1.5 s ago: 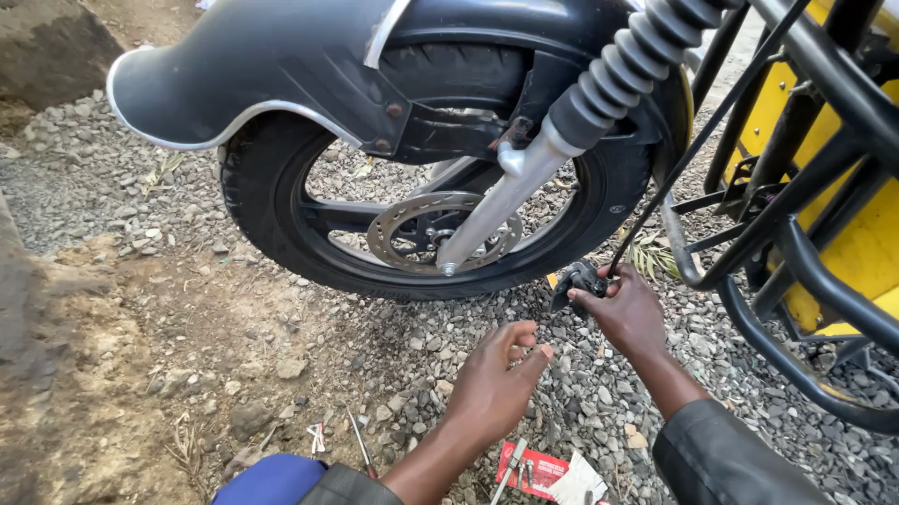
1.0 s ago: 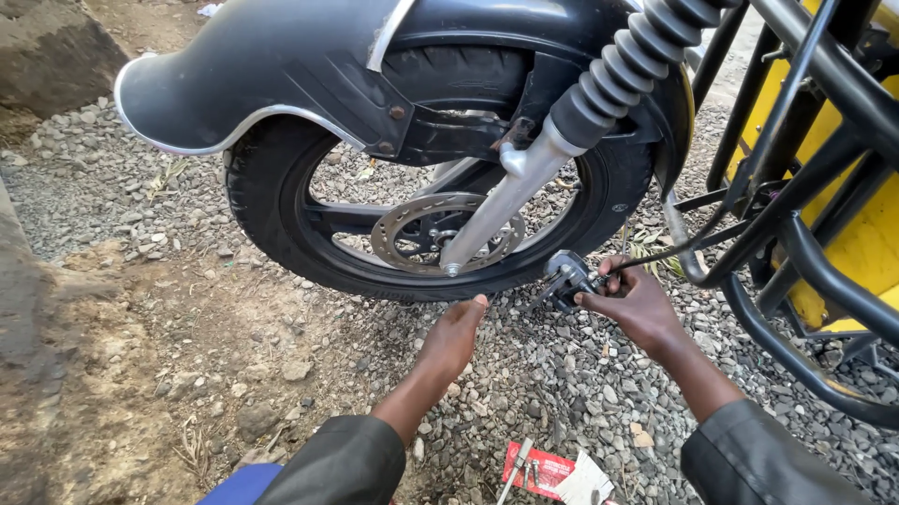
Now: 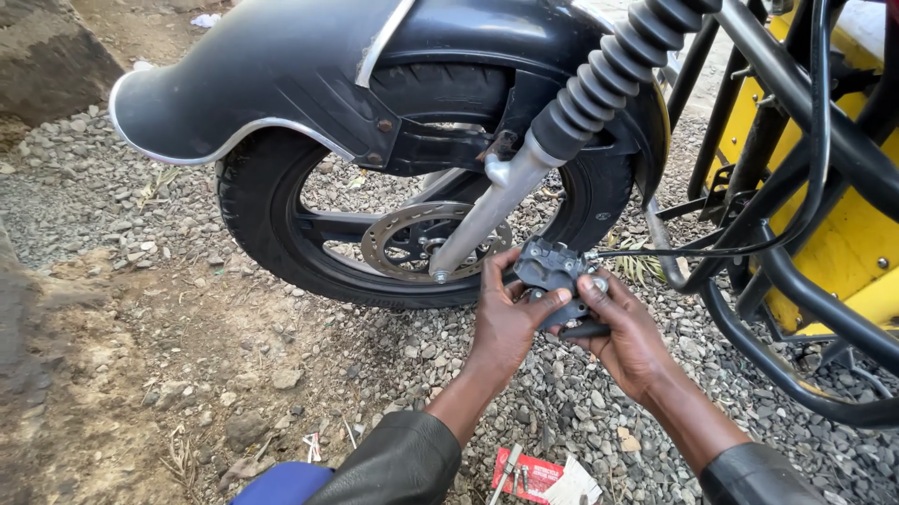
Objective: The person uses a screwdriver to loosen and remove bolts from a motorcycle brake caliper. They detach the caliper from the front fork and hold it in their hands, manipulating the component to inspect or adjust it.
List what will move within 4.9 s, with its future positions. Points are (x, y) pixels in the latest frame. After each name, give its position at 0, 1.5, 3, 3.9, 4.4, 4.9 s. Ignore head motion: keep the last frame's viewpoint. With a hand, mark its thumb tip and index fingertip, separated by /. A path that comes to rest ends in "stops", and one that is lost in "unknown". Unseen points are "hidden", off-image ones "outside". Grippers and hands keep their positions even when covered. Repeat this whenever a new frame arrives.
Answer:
black brake caliper: (552, 276) (547, 262) (553, 260) (551, 256) (554, 264) (553, 266)
T-handle hex screwdriver with black grip: (579, 330) (619, 354) (611, 334) (601, 339) (600, 337) (603, 328)
left hand: (565, 292)/(519, 252) (566, 286)/(534, 234) (572, 287)/(532, 229) (565, 283)/(531, 222) (566, 290)/(531, 225) (567, 292)/(530, 230)
right hand: (586, 287)/(576, 276) (621, 340)/(626, 303) (614, 345)/(603, 307) (613, 326)/(574, 301) (597, 328)/(573, 304) (602, 325)/(579, 307)

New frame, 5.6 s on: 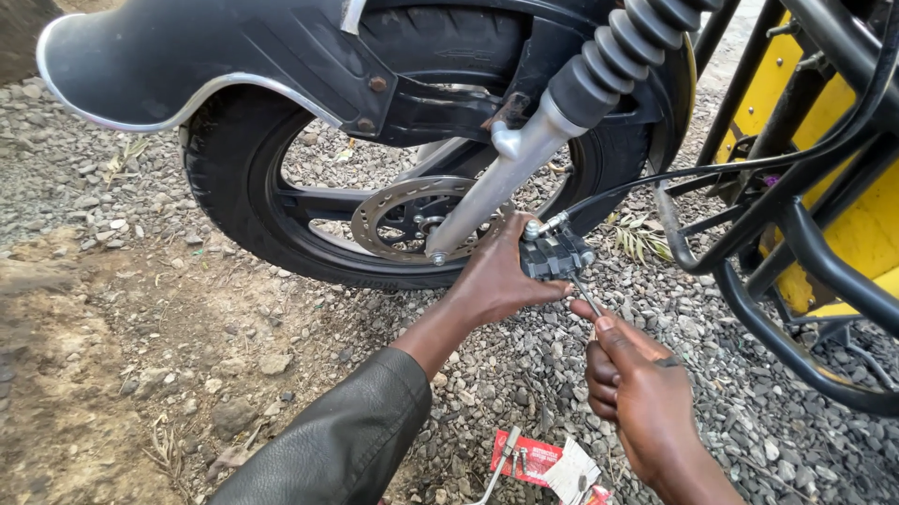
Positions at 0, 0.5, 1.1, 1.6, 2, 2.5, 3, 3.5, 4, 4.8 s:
black brake caliper: (553, 252) (559, 260) (557, 261) (559, 261) (563, 266) (572, 272) (549, 298) (547, 296) (554, 243) (554, 248)
T-handle hex screwdriver with black grip: (604, 323) (604, 331) (600, 335) hidden hidden hidden (590, 319) (596, 316) (597, 300) (576, 291)
left hand: (573, 293)/(523, 208) (570, 300)/(544, 226) (565, 301)/(533, 233) (545, 294)/(538, 239) (563, 303)/(541, 249) (575, 313)/(556, 247) (556, 312)/(552, 264) (569, 314)/(550, 265) (576, 271)/(554, 219) (560, 278)/(553, 218)
right hand: (602, 324)/(578, 301) (598, 332)/(586, 306) (590, 337)/(572, 315) (609, 343)/(601, 325) (617, 367)/(590, 305) (618, 368)/(583, 311) (594, 335)/(583, 289) (595, 325)/(587, 281) (598, 308)/(577, 272) (588, 298)/(559, 279)

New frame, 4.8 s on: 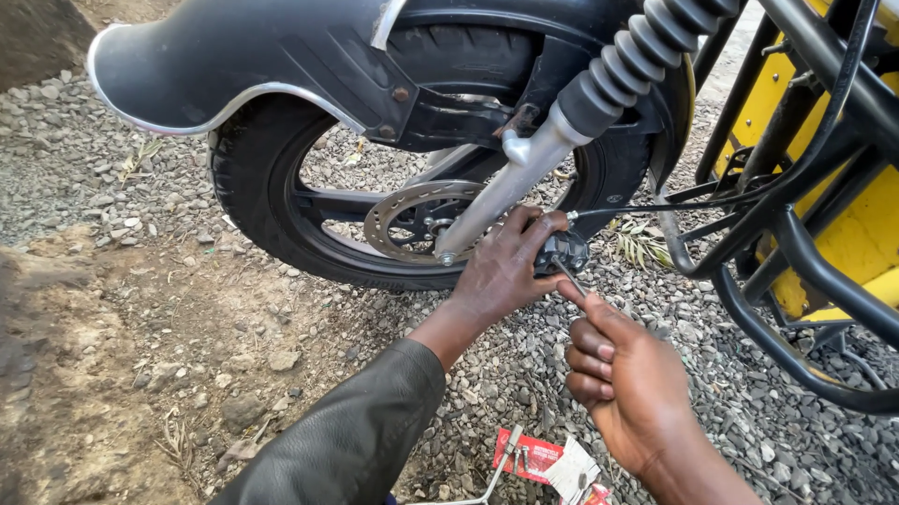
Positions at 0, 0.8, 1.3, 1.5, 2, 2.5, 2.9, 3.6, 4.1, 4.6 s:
black brake caliper: (562, 252) (552, 270) (549, 266) (546, 276) (545, 261) (546, 261) (544, 265) (557, 276) stops
T-handle hex screwdriver with black grip: (584, 295) (591, 330) (584, 330) (569, 337) (586, 344) (576, 356) (552, 366) (552, 372) (542, 377) (527, 380)
left hand: (568, 282)/(562, 223) (566, 221)/(558, 215) (572, 229)/(547, 220) (564, 245)/(560, 263) (559, 223)/(560, 225) (551, 221)/(566, 217) (545, 221)/(569, 218) (560, 239)/(571, 236) stops
right hand: (597, 302)/(567, 282) (597, 335)/(571, 311) (586, 342)/(562, 330) (575, 355)/(563, 324) (549, 438)/(561, 284) (590, 368)/(592, 325) (530, 397)/(589, 311) (537, 377)/(581, 321) (536, 366)/(538, 335) (525, 361)/(509, 356)

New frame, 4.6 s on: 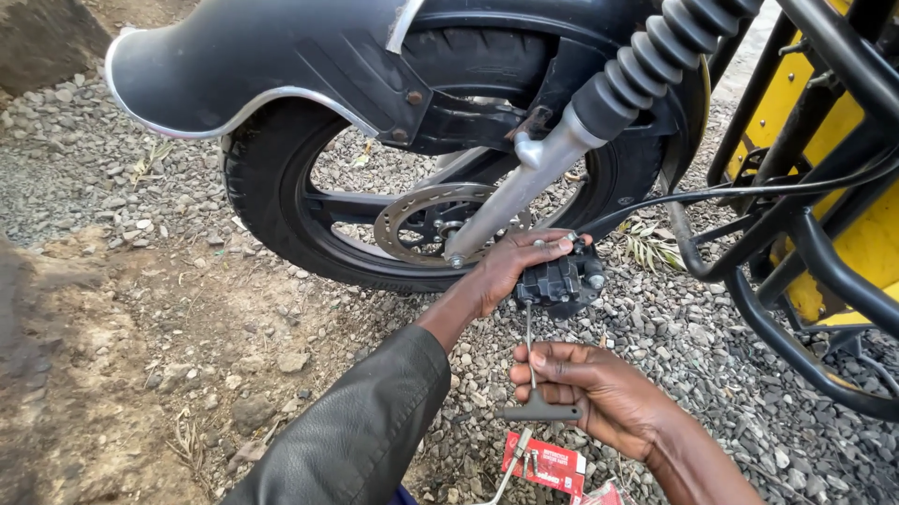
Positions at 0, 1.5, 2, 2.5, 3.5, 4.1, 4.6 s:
T-handle hex screwdriver with black grip: (534, 382) (539, 371) (522, 380) (517, 384) (518, 382) (543, 387) (558, 378)
left hand: (568, 247)/(575, 234) (563, 244)/(569, 231) (570, 255)/(579, 249) (572, 256)/(582, 252) (572, 256)/(582, 252) (572, 247)/(579, 239) (567, 243)/(573, 231)
right hand: (532, 362)/(515, 357) (549, 408)/(536, 338) (521, 361)/(508, 357) (523, 354)/(505, 349) (524, 354)/(506, 337) (540, 409)/(519, 381) (557, 416)/(536, 338)

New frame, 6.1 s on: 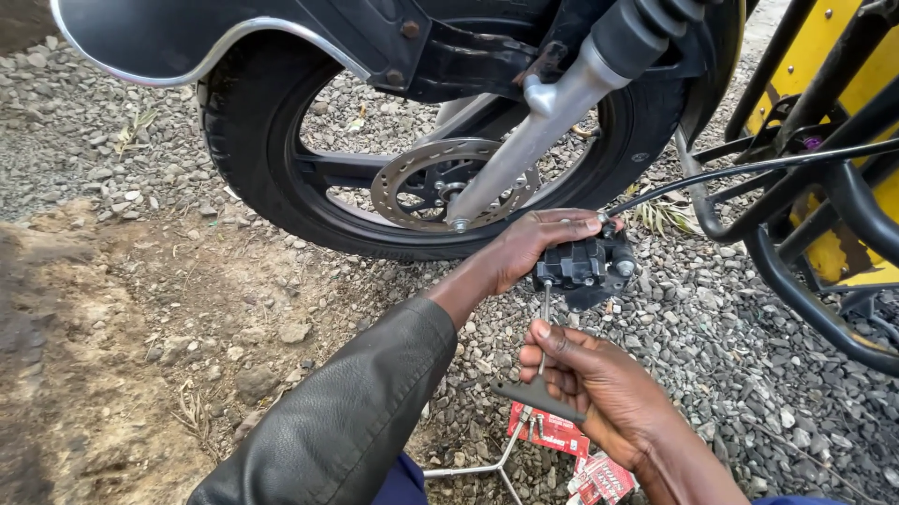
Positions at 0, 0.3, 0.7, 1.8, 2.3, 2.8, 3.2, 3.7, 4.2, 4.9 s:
black brake caliper: (582, 262) (585, 243) (588, 250) (589, 244) (589, 253) (590, 262) (588, 263) (583, 258) (579, 258) (576, 258)
T-handle hex screwdriver with black grip: (541, 369) (574, 362) (586, 365) (589, 355) (589, 368) (563, 375) (560, 373) stops
left hand: (596, 226)/(604, 220) (591, 207)/(597, 195) (598, 213)/(602, 200) (594, 205)/(599, 194) (600, 215)/(606, 204) (605, 225)/(610, 215) (598, 223)/(606, 216) (592, 220)/(601, 214) stops
right hand: (533, 330)/(529, 342) (673, 356)/(551, 325) (523, 379)/(597, 307) (616, 356)/(551, 344) (624, 352)/(578, 323) (551, 337)/(546, 339) (556, 338)/(540, 332) (558, 335)/(515, 326) (546, 342)/(542, 350) (550, 330)/(542, 333)

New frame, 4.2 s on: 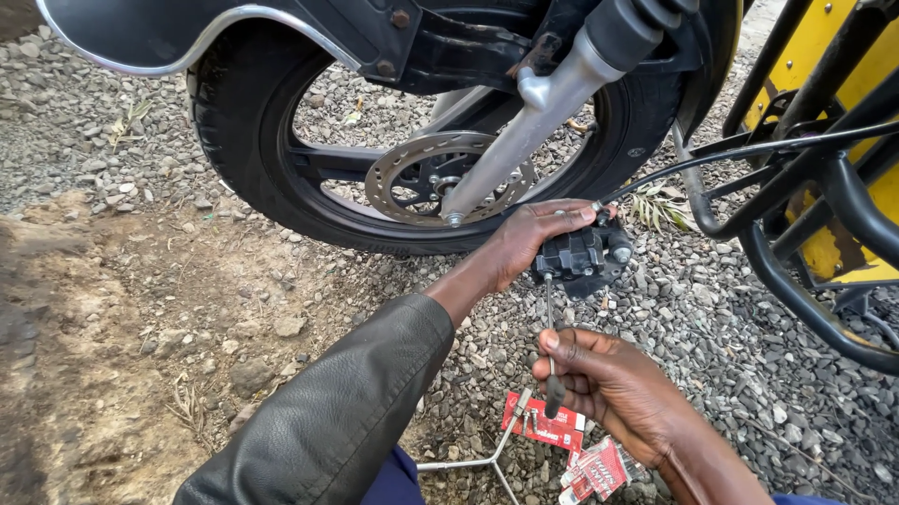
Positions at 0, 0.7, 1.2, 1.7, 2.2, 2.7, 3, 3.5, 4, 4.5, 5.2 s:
T-handle hex screwdriver with black grip: (552, 366) (554, 366) (552, 372) (562, 373) (562, 375) (557, 376) (558, 378) (545, 387) (567, 376) (581, 436) (615, 349)
right hand: (544, 339)/(541, 347) (549, 327)/(541, 330) (543, 322)/(536, 323) (548, 314)/(550, 324) (551, 315)/(536, 319) (552, 316)/(529, 295) (552, 311)/(541, 296) (547, 323)/(538, 316) (585, 312)/(557, 296) (633, 356)/(590, 381) (602, 364)/(609, 296)

